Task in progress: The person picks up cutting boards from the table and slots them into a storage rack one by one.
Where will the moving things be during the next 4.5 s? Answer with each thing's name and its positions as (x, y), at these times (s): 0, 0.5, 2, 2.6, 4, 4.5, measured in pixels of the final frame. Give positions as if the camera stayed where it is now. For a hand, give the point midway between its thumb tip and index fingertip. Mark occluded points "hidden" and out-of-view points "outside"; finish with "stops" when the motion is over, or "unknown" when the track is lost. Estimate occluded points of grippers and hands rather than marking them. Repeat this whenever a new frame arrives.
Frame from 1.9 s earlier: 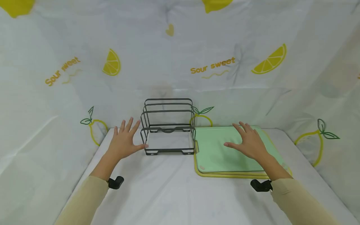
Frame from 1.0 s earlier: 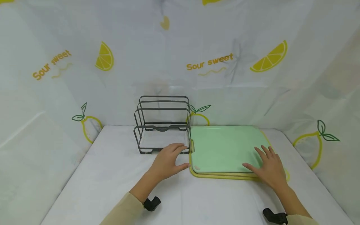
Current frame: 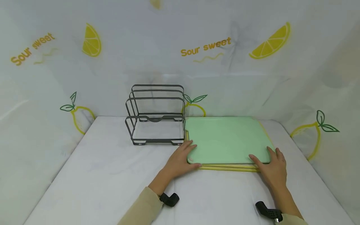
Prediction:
right hand: (267, 153) (264, 155) (267, 160) (268, 161) (286, 154) (286, 158)

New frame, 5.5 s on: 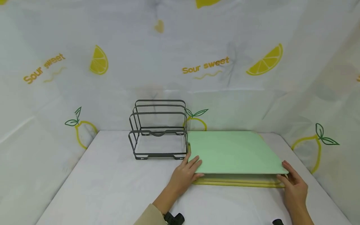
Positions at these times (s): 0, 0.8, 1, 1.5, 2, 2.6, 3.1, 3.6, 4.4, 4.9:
green cutting board: (232, 152) (232, 152) (232, 152) (233, 153) (233, 153) (235, 153) (241, 152) (242, 152) (246, 149) (246, 148)
left hand: (207, 169) (206, 169) (207, 169) (206, 169) (205, 168) (205, 165) (205, 159) (205, 159) (205, 148) (204, 147)
right hand: (285, 168) (283, 170) (284, 170) (285, 173) (286, 171) (291, 169) (294, 158) (299, 157) (306, 150) unknown

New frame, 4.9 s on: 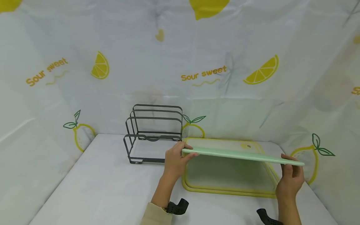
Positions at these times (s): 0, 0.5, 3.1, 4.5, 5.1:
left hand: (198, 152) (198, 151) (194, 144) stops

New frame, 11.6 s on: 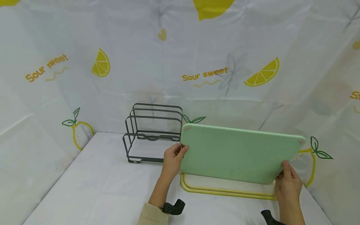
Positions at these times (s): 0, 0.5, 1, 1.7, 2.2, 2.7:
green cutting board: (237, 154) (238, 154) (238, 155) (235, 148) (217, 135) (200, 122)
left hand: (192, 148) (193, 148) (192, 148) (184, 141) (166, 129) (149, 118)

